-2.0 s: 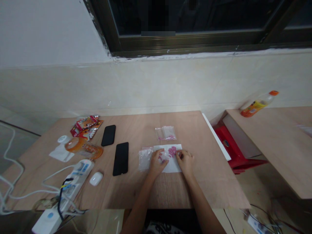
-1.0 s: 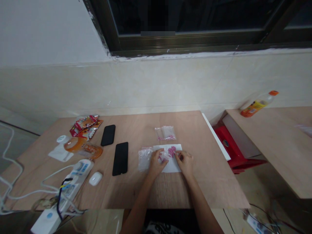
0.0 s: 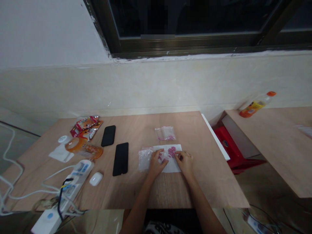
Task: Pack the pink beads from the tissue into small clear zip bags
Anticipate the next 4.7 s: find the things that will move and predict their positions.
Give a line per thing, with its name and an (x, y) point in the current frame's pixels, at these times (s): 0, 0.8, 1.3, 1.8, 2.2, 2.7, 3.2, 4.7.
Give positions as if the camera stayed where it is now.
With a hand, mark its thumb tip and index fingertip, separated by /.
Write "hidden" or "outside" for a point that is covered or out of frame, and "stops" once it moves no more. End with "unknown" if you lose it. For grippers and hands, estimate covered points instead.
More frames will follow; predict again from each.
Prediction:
small clear zip bag: (163, 156) (163, 156) (163, 156) (163, 155) (162, 156) (162, 160) (166, 162) (166, 159)
left hand: (166, 161)/(164, 151) (166, 161)/(164, 150) (166, 161)/(164, 150) (166, 161)/(164, 151) (166, 160)/(164, 150) (165, 162)/(161, 149) (161, 158)/(160, 152) (166, 159)/(166, 154)
right hand: (175, 153)/(175, 154) (174, 153)/(173, 153) (174, 154)/(174, 153) (174, 153)/(174, 154) (167, 156)/(167, 157) (168, 160)/(167, 159) (173, 159)/(172, 155) (169, 160)/(167, 156)

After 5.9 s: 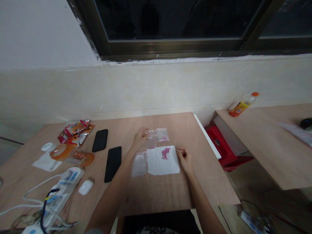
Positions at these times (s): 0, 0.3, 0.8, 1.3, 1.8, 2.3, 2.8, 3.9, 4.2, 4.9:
small clear zip bag: hidden hidden hidden (141, 157) (142, 157) (143, 157) (142, 158) (150, 156) (156, 157) (156, 157)
left hand: (149, 136)/(149, 130) (148, 131)/(148, 127) (139, 145)/(135, 139) (145, 156)/(133, 149) (145, 156)/(134, 148) (145, 160)/(140, 148) (144, 160)/(136, 150) (153, 160)/(149, 146) (160, 161)/(154, 147) (160, 161)/(154, 148)
right hand: (179, 150)/(178, 149) (178, 150)/(178, 149) (178, 150)/(177, 150) (178, 151)/(177, 150) (178, 151)/(176, 151) (178, 151)/(176, 151) (178, 151)/(176, 151) (177, 152)/(176, 151) (175, 152)/(173, 151) (171, 150)/(170, 149)

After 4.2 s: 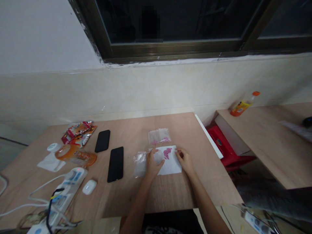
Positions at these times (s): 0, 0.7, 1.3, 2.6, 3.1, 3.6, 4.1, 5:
right hand: (176, 152)/(175, 151) (173, 150)/(171, 149) (166, 151)/(166, 153) (172, 150)/(170, 150) (171, 150)/(170, 150) (171, 150)/(170, 150) (164, 154)/(163, 154) (170, 159)/(169, 158)

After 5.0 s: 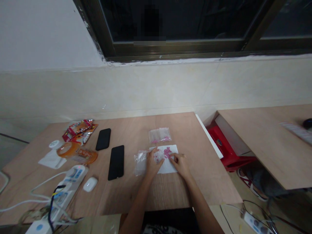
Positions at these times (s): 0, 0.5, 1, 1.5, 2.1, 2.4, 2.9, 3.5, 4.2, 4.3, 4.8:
right hand: (170, 158)/(169, 157) (170, 157)/(169, 156) (162, 153)/(161, 156) (171, 158)/(171, 158) (171, 158)/(171, 159) (171, 158)/(171, 157) (169, 158)/(169, 157) (166, 152)/(165, 154) (169, 150)/(169, 150) (169, 151)/(169, 150) (172, 152)/(171, 152)

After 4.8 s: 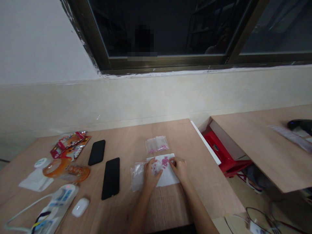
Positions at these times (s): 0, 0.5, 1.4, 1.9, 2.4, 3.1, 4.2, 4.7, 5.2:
small clear zip bag: (156, 166) (156, 166) (157, 167) (157, 167) (157, 167) (156, 167) (158, 168) (160, 171) (160, 172)
left hand: (160, 170)/(155, 158) (160, 170)/(155, 158) (160, 170)/(155, 159) (160, 171)/(155, 159) (160, 171)/(155, 159) (160, 171)/(155, 159) (154, 164)/(154, 164) (157, 166)/(158, 167) (156, 165)/(156, 169)
right hand: (171, 162)/(169, 161) (169, 161)/(169, 161) (169, 161)/(168, 160) (169, 161)/(167, 159) (168, 157)/(166, 157) (162, 163)/(161, 165) (164, 163)/(162, 162) (167, 165)/(165, 158) (167, 165)/(166, 153)

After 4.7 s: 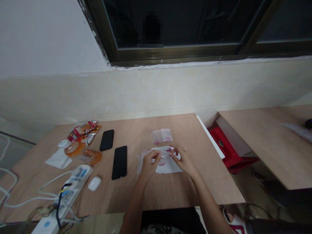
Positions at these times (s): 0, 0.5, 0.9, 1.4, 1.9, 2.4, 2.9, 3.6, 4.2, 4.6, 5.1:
small clear zip bag: (163, 159) (164, 160) (164, 158) (165, 156) (165, 155) (164, 156) (164, 155) (153, 137) stops
left hand: (161, 154)/(162, 155) (160, 153)/(160, 157) (164, 156)/(163, 158) (167, 156)/(167, 159) (165, 154)/(167, 155) (163, 154)/(164, 157) (166, 155)/(165, 155) (155, 130)/(155, 132) (154, 132)/(150, 126) (151, 151)/(140, 145) (152, 153)/(142, 146)
right hand: (171, 154)/(169, 147) (171, 153)/(170, 143) (169, 155)/(167, 146) (168, 156)/(166, 148) (170, 153)/(169, 143) (169, 154)/(169, 146) (169, 153)/(169, 144) (179, 151)/(178, 149) stops

